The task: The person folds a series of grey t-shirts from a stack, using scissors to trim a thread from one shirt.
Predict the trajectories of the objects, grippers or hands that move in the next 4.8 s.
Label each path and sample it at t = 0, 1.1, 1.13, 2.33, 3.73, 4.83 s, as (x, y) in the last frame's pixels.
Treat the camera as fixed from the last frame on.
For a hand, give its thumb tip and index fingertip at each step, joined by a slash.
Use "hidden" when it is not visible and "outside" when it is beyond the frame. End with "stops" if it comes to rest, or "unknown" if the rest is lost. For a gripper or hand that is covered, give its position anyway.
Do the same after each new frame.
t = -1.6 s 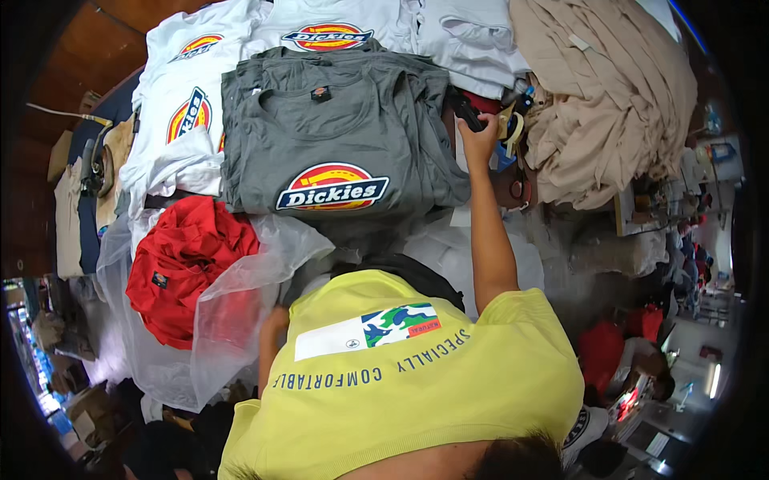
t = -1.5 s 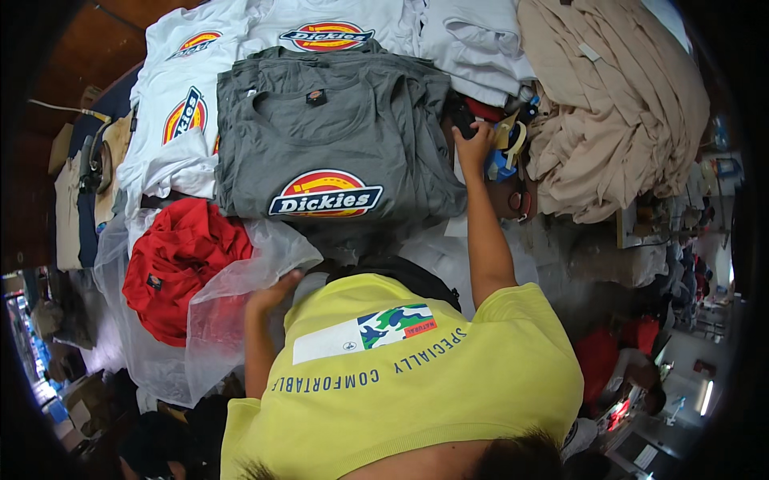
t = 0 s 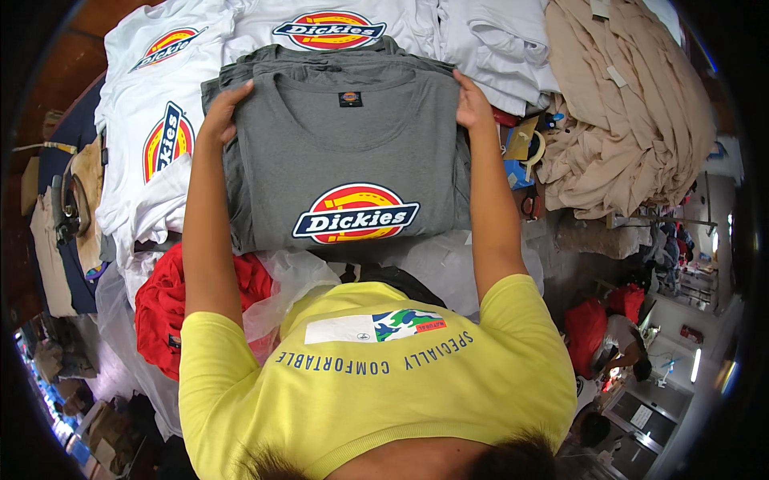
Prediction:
left hand: (248, 83)/(259, 86) (316, 258)/(300, 240) (322, 265)/(312, 245) (247, 225)/(245, 200) (259, 258)/(261, 250) (240, 206)/(230, 198)
right hand: (458, 73)/(444, 72) (431, 219)/(438, 201) (429, 219)/(436, 200) (445, 240)/(446, 219) (475, 235)/(479, 226) (456, 143)/(449, 137)

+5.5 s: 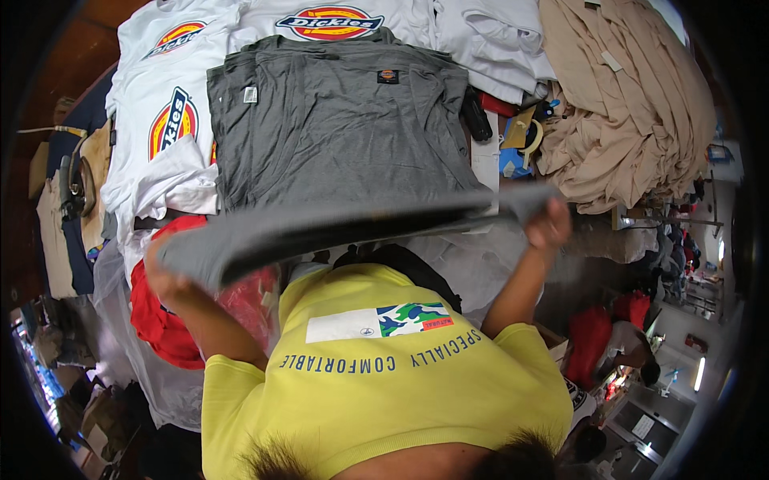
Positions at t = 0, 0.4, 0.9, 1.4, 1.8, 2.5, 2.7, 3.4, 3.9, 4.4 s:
grey Dickies t-shirt: (361, 223) (350, 166) (350, 157) (351, 157) (352, 157) (351, 153) (353, 151) (361, 155) (371, 158) (361, 160)
left hand: (180, 271)/(185, 238) (239, 100)/(246, 96) (243, 122)/(231, 111) (294, 120)/(278, 95) (278, 84)/(267, 78) (279, 76)/(261, 77) (278, 77)/(263, 74) (433, 89)/(431, 75) (360, 80)/(375, 74) (317, 116)/(315, 107)
right hand: (549, 199)/(533, 181) (469, 77)/(449, 77) (460, 96)/(460, 93) (403, 111)/(409, 86) (408, 72)/(412, 63) (404, 63)/(411, 61) (413, 63)/(420, 57) (450, 228)/(458, 219) (458, 229)/(467, 226) (445, 237)/(455, 230)

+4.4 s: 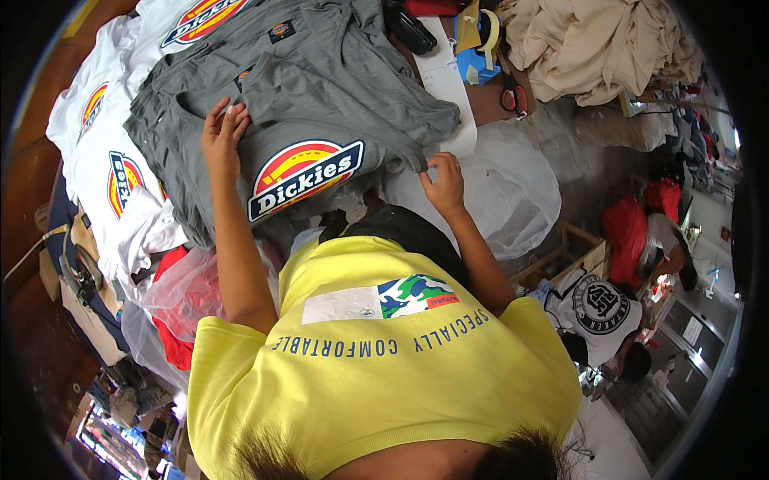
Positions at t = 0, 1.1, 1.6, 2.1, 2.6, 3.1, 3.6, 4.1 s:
grey Dickies t-shirt: (294, 130) (287, 130) (269, 139) (264, 147) (276, 142) (279, 143) (280, 142) (284, 136)
left hand: (231, 110)/(229, 100) (282, 30)/(283, 19) (237, 211)/(223, 207) (243, 242)/(228, 241) (293, 248)/(286, 239) (299, 250)/(296, 243) (297, 249)/(292, 244) (241, 251)/(234, 246)
right hand: (425, 174)/(432, 164) (443, 160)/(450, 140) (328, 82)/(320, 74) (185, 100)/(175, 103) (279, 53)/(269, 59) (280, 51)/(270, 56) (280, 52)/(268, 57) (386, 86)/(389, 77)

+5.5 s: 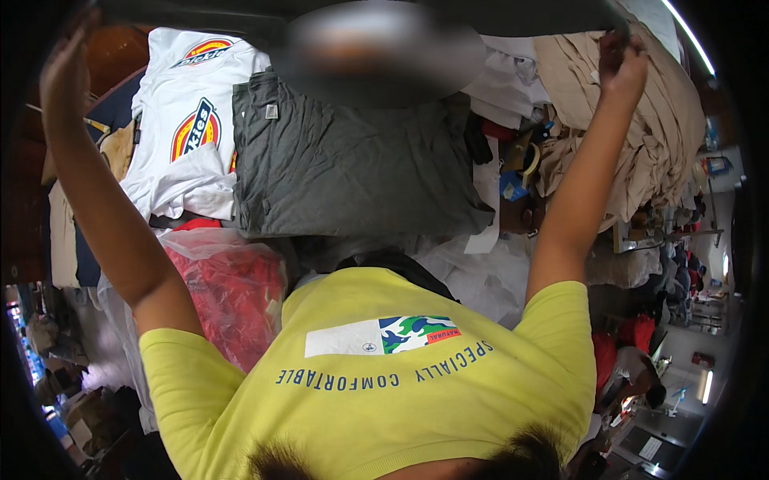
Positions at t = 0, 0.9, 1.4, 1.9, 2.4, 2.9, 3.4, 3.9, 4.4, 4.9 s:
grey Dickies t-shirt: (361, 24) (359, 107) (368, 175) (363, 213) (355, 202) (363, 211) (351, 105) (296, 66) (188, 104) outside
right hand: (621, 37)/(631, 39) (448, 154)/(442, 134) (486, 291)/(485, 280) (524, 306)/(514, 301) (549, 313)/(538, 312) (583, 359)/(568, 354) (491, 151)/(468, 162) (531, 122)/(536, 93) (478, 41)/(470, 30) outside

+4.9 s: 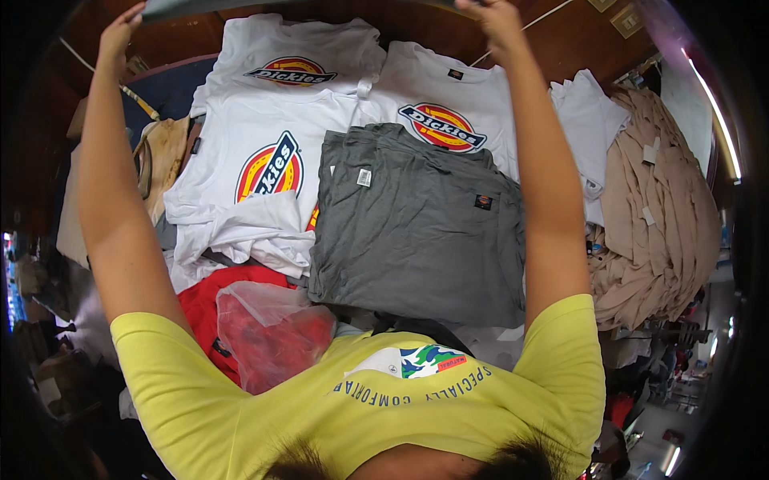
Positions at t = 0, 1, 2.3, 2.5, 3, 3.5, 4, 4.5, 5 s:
grey Dickies t-shirt: (300, 5) (352, 122) stops
grey t-shirt with white care label: (418, 230) (445, 256) (442, 247) (440, 249) (430, 239) (442, 254) (438, 250) (435, 243) (430, 239)
left hand: (138, 16)/(142, 4) (340, 292)/(337, 283) (350, 293)/(347, 278) (317, 284)/(311, 283) (282, 275)/(277, 272) (316, 295)/(318, 270) (320, 293)/(323, 274) (316, 252)/(310, 251) (311, 253)/(312, 249)
right hand: (459, 4)/outside (510, 318)/(522, 311) (501, 312)/(504, 302) (522, 321)/(520, 310) (517, 323)/(519, 313) (517, 322)/(522, 309) (525, 315)/(526, 304) (526, 291)/(527, 290) (524, 290)/(525, 288)

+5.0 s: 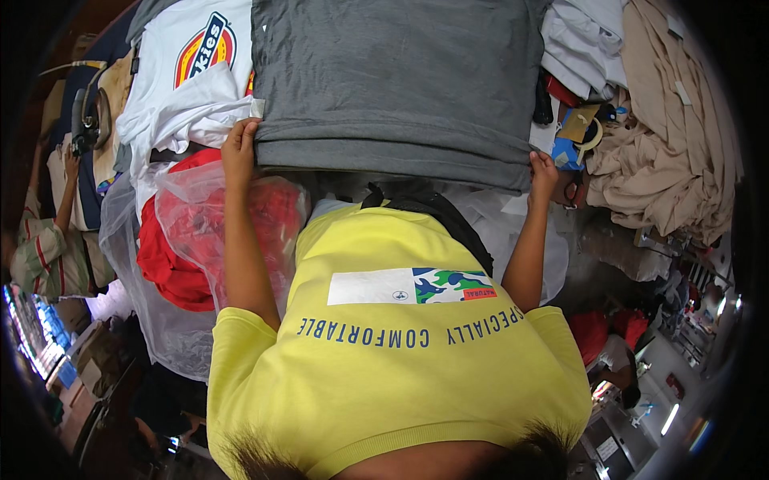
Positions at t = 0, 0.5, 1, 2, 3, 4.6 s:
grey t-shirt with white care label: (394, 82) (392, 83) (402, 82) (413, 78) (440, 90) (442, 191)
left hand: (255, 124)/(258, 120) (333, 155)/(326, 129) (332, 156)/(325, 133) (389, 125)/(390, 120) (325, 201)/(337, 181) (318, 193)/(347, 129)
right hand: (532, 152)/(534, 152) (528, 152)/(531, 147) (527, 151)/(531, 146) (539, 154)/(538, 149) (479, 89)/(461, 73) (591, 185)/(553, 142)

